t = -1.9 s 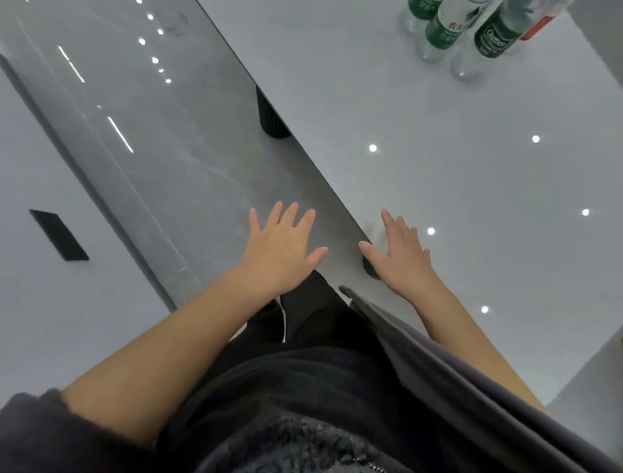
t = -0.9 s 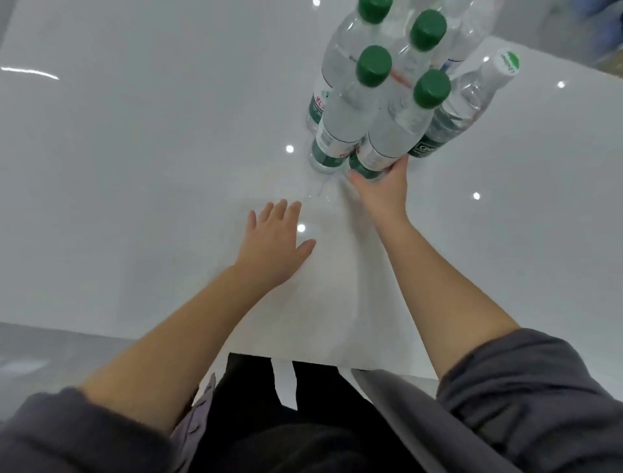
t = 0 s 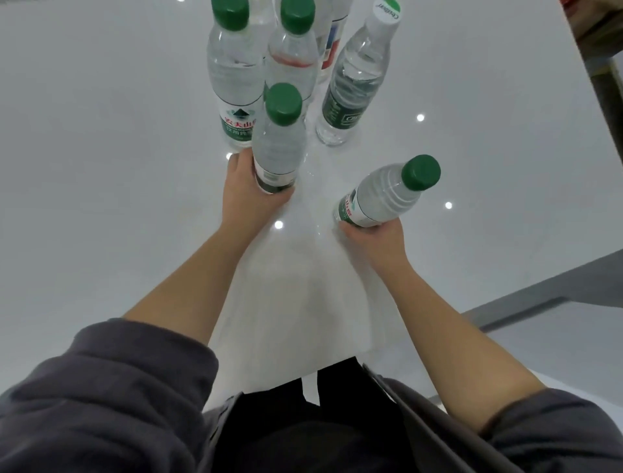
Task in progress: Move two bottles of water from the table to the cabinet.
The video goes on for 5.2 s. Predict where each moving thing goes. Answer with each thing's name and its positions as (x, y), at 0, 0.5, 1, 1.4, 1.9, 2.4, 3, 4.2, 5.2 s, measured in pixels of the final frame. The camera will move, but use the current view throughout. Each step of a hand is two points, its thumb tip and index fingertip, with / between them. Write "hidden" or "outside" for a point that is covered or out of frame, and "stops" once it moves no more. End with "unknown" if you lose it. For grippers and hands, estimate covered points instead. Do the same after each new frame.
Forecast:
green-capped water bottle: (380, 196) (435, 274) outside outside hidden hidden hidden hidden outside
green-capped water bottle: (278, 142) (351, 237) (536, 403) outside hidden hidden hidden hidden outside
left hand: (295, 187)/(264, 155) (366, 279)/(352, 258) (544, 467)/(520, 418) outside unknown
right hand: (341, 228)/(350, 219) (392, 290)/(404, 279) (538, 461)/(572, 460) outside unknown

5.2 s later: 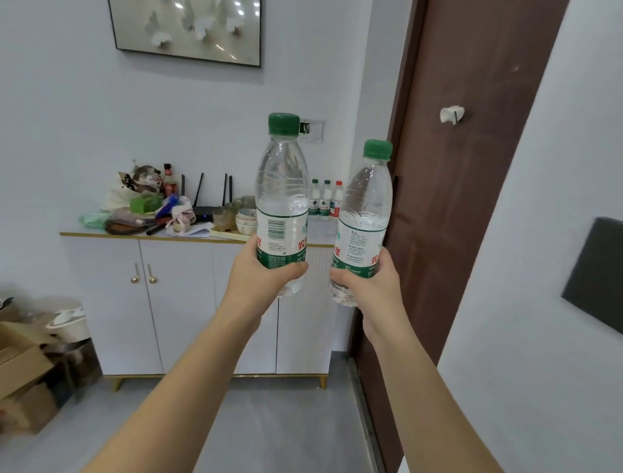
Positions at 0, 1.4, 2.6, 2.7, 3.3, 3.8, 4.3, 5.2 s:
green-capped water bottle: (362, 224) (338, 200) (338, 210) (337, 209) (338, 204) (339, 204) (339, 203) hidden
green-capped water bottle: (282, 205) (308, 194) (322, 208) (321, 209) (326, 203) (326, 203) (327, 202) hidden
left hand: (308, 266)/(290, 234) (315, 215)/(307, 206) (326, 225)/(321, 216) (325, 228)/(319, 219) (328, 221)/(321, 213) (328, 220)/(320, 213) (327, 223)/(313, 214) (302, 299)/(282, 306)
right hand: (330, 274)/(352, 241) (325, 219)/(337, 208) (329, 225)/(339, 218) (330, 226)/(340, 217) (335, 220)/(342, 215) (335, 219)/(341, 216) (334, 225)/(344, 220) (304, 294)/(288, 289)

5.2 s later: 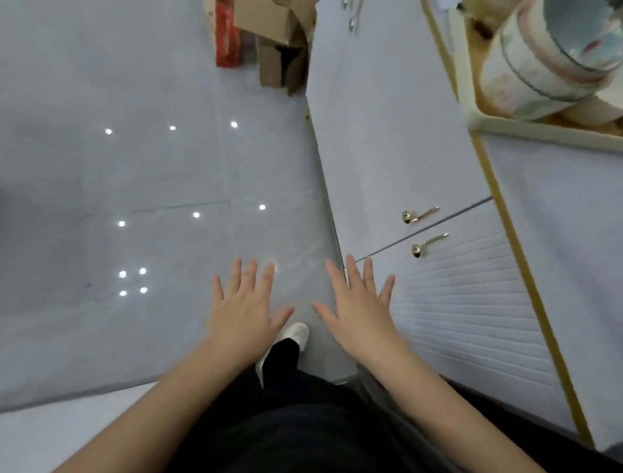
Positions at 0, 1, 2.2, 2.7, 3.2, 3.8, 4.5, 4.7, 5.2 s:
left hand: (291, 297)/(268, 255) (25, 305)/(4, 303) outside outside outside outside outside outside outside
right hand: (314, 297)/(330, 253) (41, 291)/(47, 251) outside outside outside outside outside outside outside

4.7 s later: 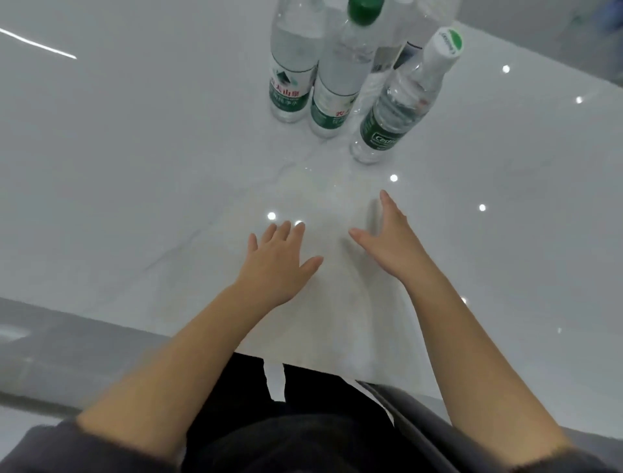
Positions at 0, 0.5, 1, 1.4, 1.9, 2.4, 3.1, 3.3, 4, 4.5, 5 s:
green-capped water bottle: (294, 57) (294, 57) (310, 56) (303, 177) (385, 421) outside hidden hidden hidden hidden hidden
white-capped water bottle with dark green label: (401, 100) (414, 109) (388, 169) (366, 243) outside outside hidden hidden hidden hidden hidden
left hand: (318, 253)/(300, 221) (291, 152)/(276, 105) (310, 100)/(297, 66) (300, 215)/(296, 182) (357, 462)/(380, 432) outside unknown
right hand: (349, 227)/(383, 190) (358, 132)/(399, 124) (337, 176)/(361, 177) (324, 241)/(350, 239) outside outside unknown

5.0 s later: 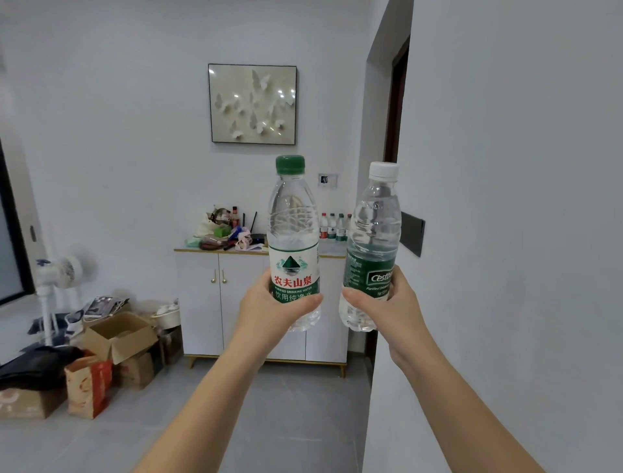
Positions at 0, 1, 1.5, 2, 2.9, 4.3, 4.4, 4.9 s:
green-capped water bottle: (293, 244) (290, 219) (304, 218) (310, 212) (316, 217) (321, 245) (321, 243) (321, 239)
white-capped water bottle with dark green label: (371, 248) (355, 228) (357, 230) (355, 217) (346, 224) (335, 252) (335, 251) (334, 244)
left hand: (322, 297)/(302, 271) (299, 236)/(291, 226) (313, 231)/(305, 221) (322, 221)/(315, 214) (318, 220)/(313, 217) (326, 244)/(320, 239) stops
right hand: (341, 291)/(362, 259) (320, 236)/(331, 223) (330, 234)/(338, 223) (336, 218)/(343, 210) (325, 220)/(331, 214) (331, 245)/(336, 241) (331, 244)/(336, 240) (329, 240)/(333, 239)

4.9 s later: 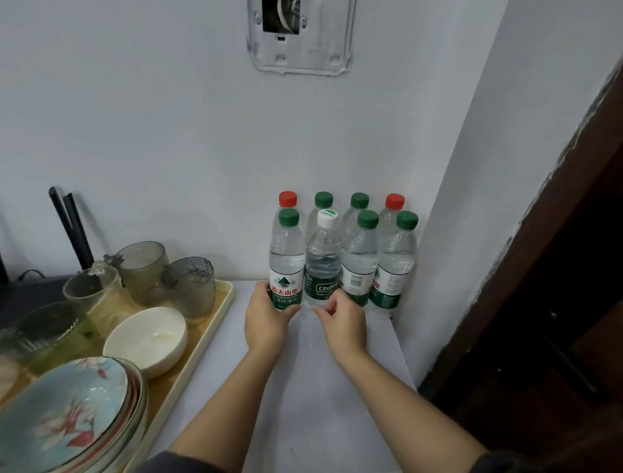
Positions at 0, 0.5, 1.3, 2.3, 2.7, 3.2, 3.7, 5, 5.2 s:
left hand: (299, 306)/(278, 291) (301, 317)/(265, 287) outside unknown
right hand: (314, 307)/(328, 312) (319, 314)/(329, 309) outside unknown

